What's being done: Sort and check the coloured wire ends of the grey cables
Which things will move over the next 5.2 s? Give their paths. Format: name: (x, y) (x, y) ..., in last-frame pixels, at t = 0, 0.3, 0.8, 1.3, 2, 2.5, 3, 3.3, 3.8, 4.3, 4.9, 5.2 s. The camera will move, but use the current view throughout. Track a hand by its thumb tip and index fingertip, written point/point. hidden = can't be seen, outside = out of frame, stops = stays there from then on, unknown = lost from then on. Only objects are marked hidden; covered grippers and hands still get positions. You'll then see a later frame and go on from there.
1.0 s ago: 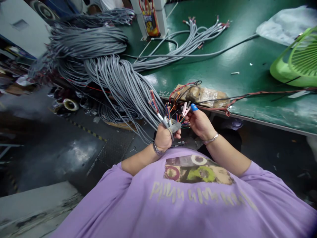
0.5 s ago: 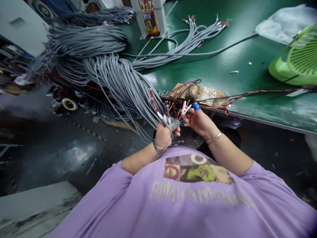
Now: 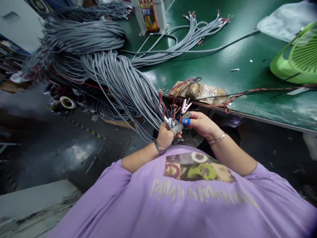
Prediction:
bunch of grey cables with coloured wire ends: (167, 119) (167, 119) (162, 117) (164, 114) (163, 115) (163, 113) (162, 115) (165, 117) (167, 117) (168, 120) (161, 118) (163, 119)
left hand: (184, 125)/(179, 128) (185, 125)/(179, 129) (181, 120)/(176, 125) (183, 117)/(176, 121) (182, 120)/(175, 124) (181, 120)/(174, 121) (181, 117)/(175, 122) (183, 121)/(177, 126) (185, 123)/(180, 128) (185, 127)/(181, 132) (179, 120)/(178, 126) (182, 122)/(178, 128)
right hand: (182, 122)/(183, 121) (180, 122)/(182, 122) (186, 112)/(186, 117) (193, 96)/(183, 108) (195, 94)/(183, 107) (193, 96)/(182, 108) (192, 108)/(184, 117) (182, 119)/(183, 121) (182, 121)/(182, 121) (178, 121)/(181, 123) (180, 119)/(181, 121) (176, 120)/(180, 122)

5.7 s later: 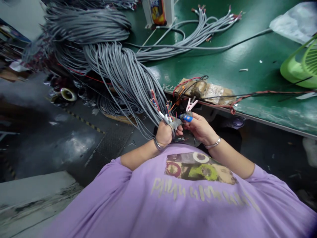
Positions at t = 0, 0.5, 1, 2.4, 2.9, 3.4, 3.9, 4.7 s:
bunch of grey cables with coloured wire ends: (164, 116) (170, 109) (173, 109) (168, 112) (168, 111) (166, 112) (168, 111) (165, 113)
left hand: (182, 119)/(179, 125) (189, 116)/(183, 120) (191, 118)/(184, 121) (186, 116)/(182, 121) (187, 118)/(182, 122) (185, 115)/(182, 121) stops
right hand: (185, 117)/(187, 120) (197, 95)/(187, 106) (197, 94)/(186, 104) (194, 96)/(189, 105) (200, 94)/(188, 106) (197, 94)/(187, 104) (198, 92)/(186, 102) (197, 94)/(188, 104)

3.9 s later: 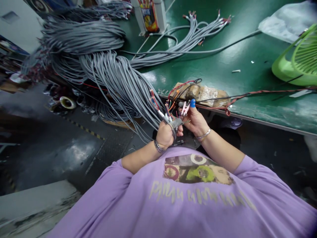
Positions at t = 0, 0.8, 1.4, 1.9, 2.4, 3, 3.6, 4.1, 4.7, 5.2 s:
bunch of grey cables with coloured wire ends: (163, 116) (161, 117) (162, 118) (167, 121) (170, 124) (169, 122) (166, 120) (164, 120) (161, 120) (162, 118)
left hand: (182, 118)/(179, 124) (180, 119)/(176, 123) (181, 120)/(177, 126) (186, 129)/(180, 132) (188, 133)/(180, 136) (188, 131)/(180, 135) (185, 126)/(180, 133) (184, 125)/(180, 132) (180, 124)/(178, 130) (182, 124)/(178, 129)
right hand: (192, 95)/(182, 106) (191, 98)/(183, 107) (196, 100)/(183, 109) (182, 127)/(181, 123) (181, 129)/(181, 127) (191, 122)/(189, 122) (188, 126)/(187, 127) (181, 126)/(184, 126) (185, 119)/(189, 121) (193, 107)/(193, 115)

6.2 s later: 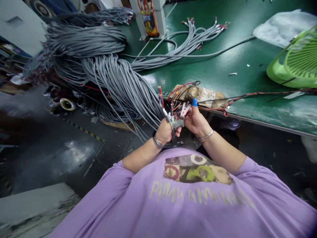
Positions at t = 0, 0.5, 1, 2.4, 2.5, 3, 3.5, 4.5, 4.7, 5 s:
bunch of grey cables with coloured wire ends: (166, 114) (163, 118) (163, 116) (166, 123) (166, 124) (166, 124) (162, 124) (156, 123) (161, 120) (165, 121)
left hand: (185, 120)/(181, 123) (182, 121)/(178, 126) (181, 118)/(178, 124) (184, 131)/(179, 135) (183, 131)/(178, 136) (183, 131)/(180, 134) (179, 130)/(180, 127) (173, 128)/(175, 130) (176, 123)/(174, 127) (179, 124)/(176, 129)
right hand: (195, 97)/(180, 106) (189, 99)/(182, 108) (195, 97)/(182, 110) (178, 127)/(180, 126) (179, 128)/(181, 127) (197, 117)/(199, 117) (193, 127)/(193, 124) (176, 129)/(180, 126) (176, 131)/(180, 128) (179, 127)/(182, 125)

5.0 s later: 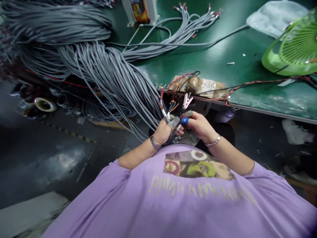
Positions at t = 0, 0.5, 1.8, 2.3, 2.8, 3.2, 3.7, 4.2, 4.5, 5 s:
bunch of grey cables with coloured wire ends: (165, 115) (160, 115) (161, 115) (164, 116) (164, 117) (162, 115) (170, 107) (172, 108) (172, 108) (168, 109)
left hand: (181, 117)/(178, 123) (179, 116)/(175, 121) (180, 116)/(175, 122) (182, 118)/(177, 124) (182, 119)/(175, 126) (181, 117)/(174, 124) (187, 116)/(179, 119) (188, 117)/(180, 119) (188, 118)/(181, 121) (187, 114)/(179, 120)
right hand: (181, 121)/(183, 118) (178, 123)/(182, 122) (180, 117)/(183, 118) (181, 117)/(183, 117) (178, 117)/(181, 119) (185, 113)/(186, 118) (194, 95)/(186, 105) (193, 89)/(182, 102) (200, 88)/(183, 105) (195, 90)/(182, 104)

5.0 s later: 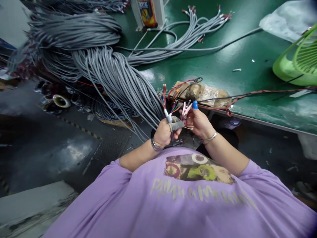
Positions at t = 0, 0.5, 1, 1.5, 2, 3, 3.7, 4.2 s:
bunch of grey cables with coloured wire ends: (167, 115) (168, 115) (168, 114) (165, 118) (167, 116) (165, 117) (167, 122) (163, 119)
right hand: (195, 98)/(183, 110) (194, 96)/(182, 107) (195, 97)/(183, 108) (190, 100)/(184, 109) (191, 99)/(183, 107) (191, 97)/(180, 108) (181, 124)/(182, 123) (185, 125)/(182, 123)

